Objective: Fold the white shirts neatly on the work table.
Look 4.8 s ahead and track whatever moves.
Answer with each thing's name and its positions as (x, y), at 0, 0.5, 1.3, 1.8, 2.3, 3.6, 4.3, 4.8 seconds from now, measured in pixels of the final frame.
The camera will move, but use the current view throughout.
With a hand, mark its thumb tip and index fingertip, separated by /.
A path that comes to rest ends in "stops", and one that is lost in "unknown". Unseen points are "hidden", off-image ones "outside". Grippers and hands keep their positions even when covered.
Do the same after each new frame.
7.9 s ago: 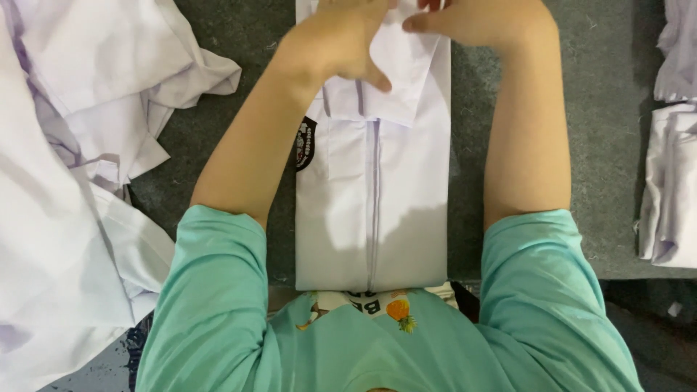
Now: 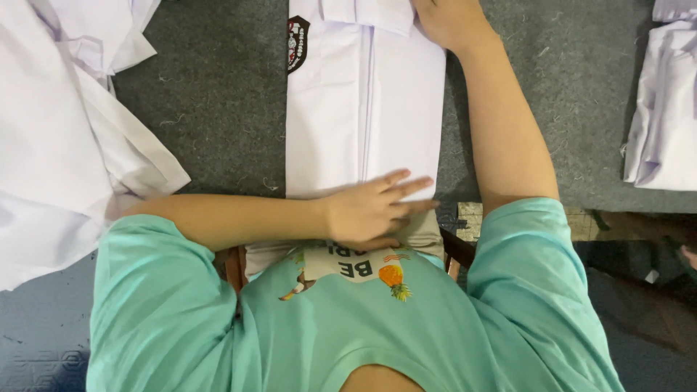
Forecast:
white shirt with black badge: (365, 93) (365, 93) (365, 93) (365, 93) (365, 93) (384, 83) (386, 67) (383, 68)

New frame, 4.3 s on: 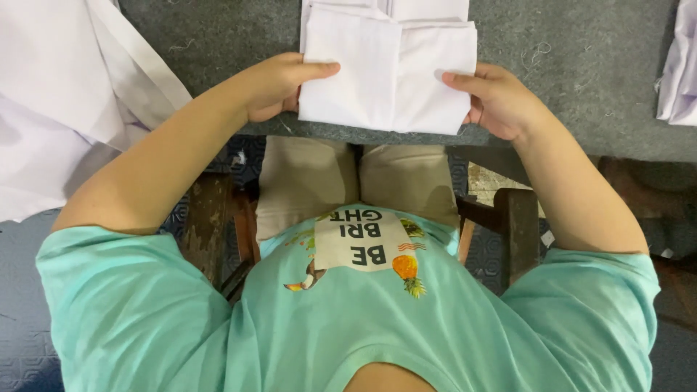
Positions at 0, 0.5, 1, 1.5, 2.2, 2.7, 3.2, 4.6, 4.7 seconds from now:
left hand: (338, 69)/(344, 74) (337, 82)/(336, 64) (347, 40)/outside (401, 111)/(410, 61) (389, 100)/(388, 51) (380, 89)/(375, 37) (358, 51)/(360, 31) (304, 33)/(303, 31) (305, 30)/(303, 24)
right hand: (445, 77)/(433, 80) (435, 79)/(429, 72) (449, 50)/outside (401, 38)/(411, 36) (391, 99)/(405, 52) (459, 105)/(462, 59) (384, 93)/(388, 44) (394, 88)/(409, 39) (414, 76)/(445, 26)

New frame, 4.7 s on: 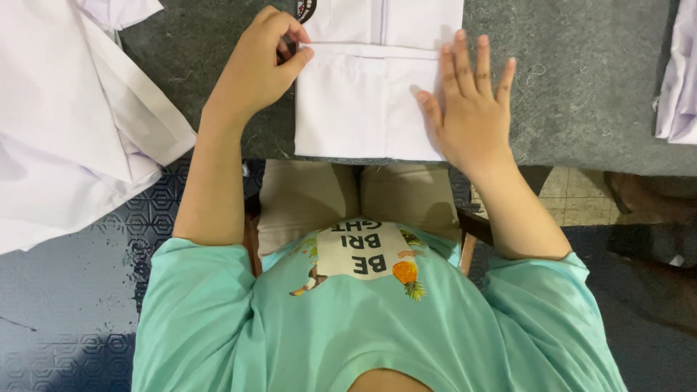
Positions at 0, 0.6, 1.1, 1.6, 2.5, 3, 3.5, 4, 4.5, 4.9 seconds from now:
left hand: (307, 51)/(305, 45) (390, 118)/(387, 62) (356, 75)/(352, 39) (309, 45)/(311, 48) (307, 46)/(310, 40) (309, 48)/(305, 40) (299, 132)/(291, 136) (294, 140)/(297, 138) stops
right hand: (416, 93)/(446, 42) (393, 122)/(403, 69) (473, 49)/(473, 30) (469, 52)/(461, 54) (467, 53)/(467, 48) (463, 51)/(466, 43) (474, 120)/(470, 128) (458, 143)/(456, 140) stops

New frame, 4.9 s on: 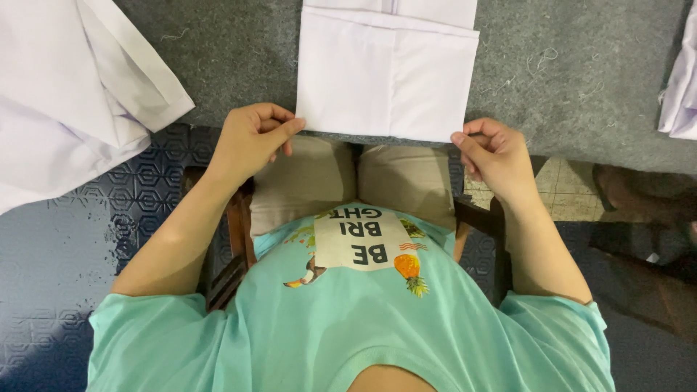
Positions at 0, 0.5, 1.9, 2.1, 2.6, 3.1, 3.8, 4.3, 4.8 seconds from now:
white shirt with black badge: (387, 59) (393, 57) (404, 54) (403, 55) (408, 54) (409, 61) stops
left hand: (298, 124)/(299, 124) (306, 120)/(295, 117) (410, 172)/(425, 134) (411, 175)/(426, 136) (412, 172)/(431, 133) (408, 180)/(422, 143) (406, 173)/(432, 146) (404, 163)/(447, 150) (399, 158)/(447, 146)
right hand: (457, 137)/(458, 136) (488, 121)/(489, 127) (408, 61)/(409, 52) (412, 58)/(414, 59) (420, 52)/(418, 47) (383, 104)/(392, 52) (343, 116)/(325, 69) (342, 84)/(339, 22) (439, 131)/(455, 78)

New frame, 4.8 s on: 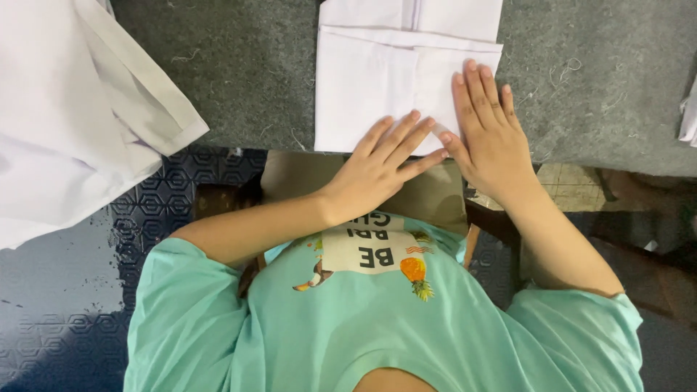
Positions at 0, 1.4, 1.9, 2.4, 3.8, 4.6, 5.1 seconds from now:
left hand: (398, 159)/(448, 147) (378, 85)/(368, 28) (318, 23)/(321, 19) (313, 25)/(318, 16) (386, 55)/(394, 65) (404, 117)/(403, 63) (417, 138)/(422, 75)
right hand: (440, 132)/(457, 75) (429, 71)/(445, 11) (489, 42)/(486, 31) (484, 43)/(479, 40) (415, 91)/(407, 73) (429, 110)/(421, 75) (488, 105)/(475, 101)

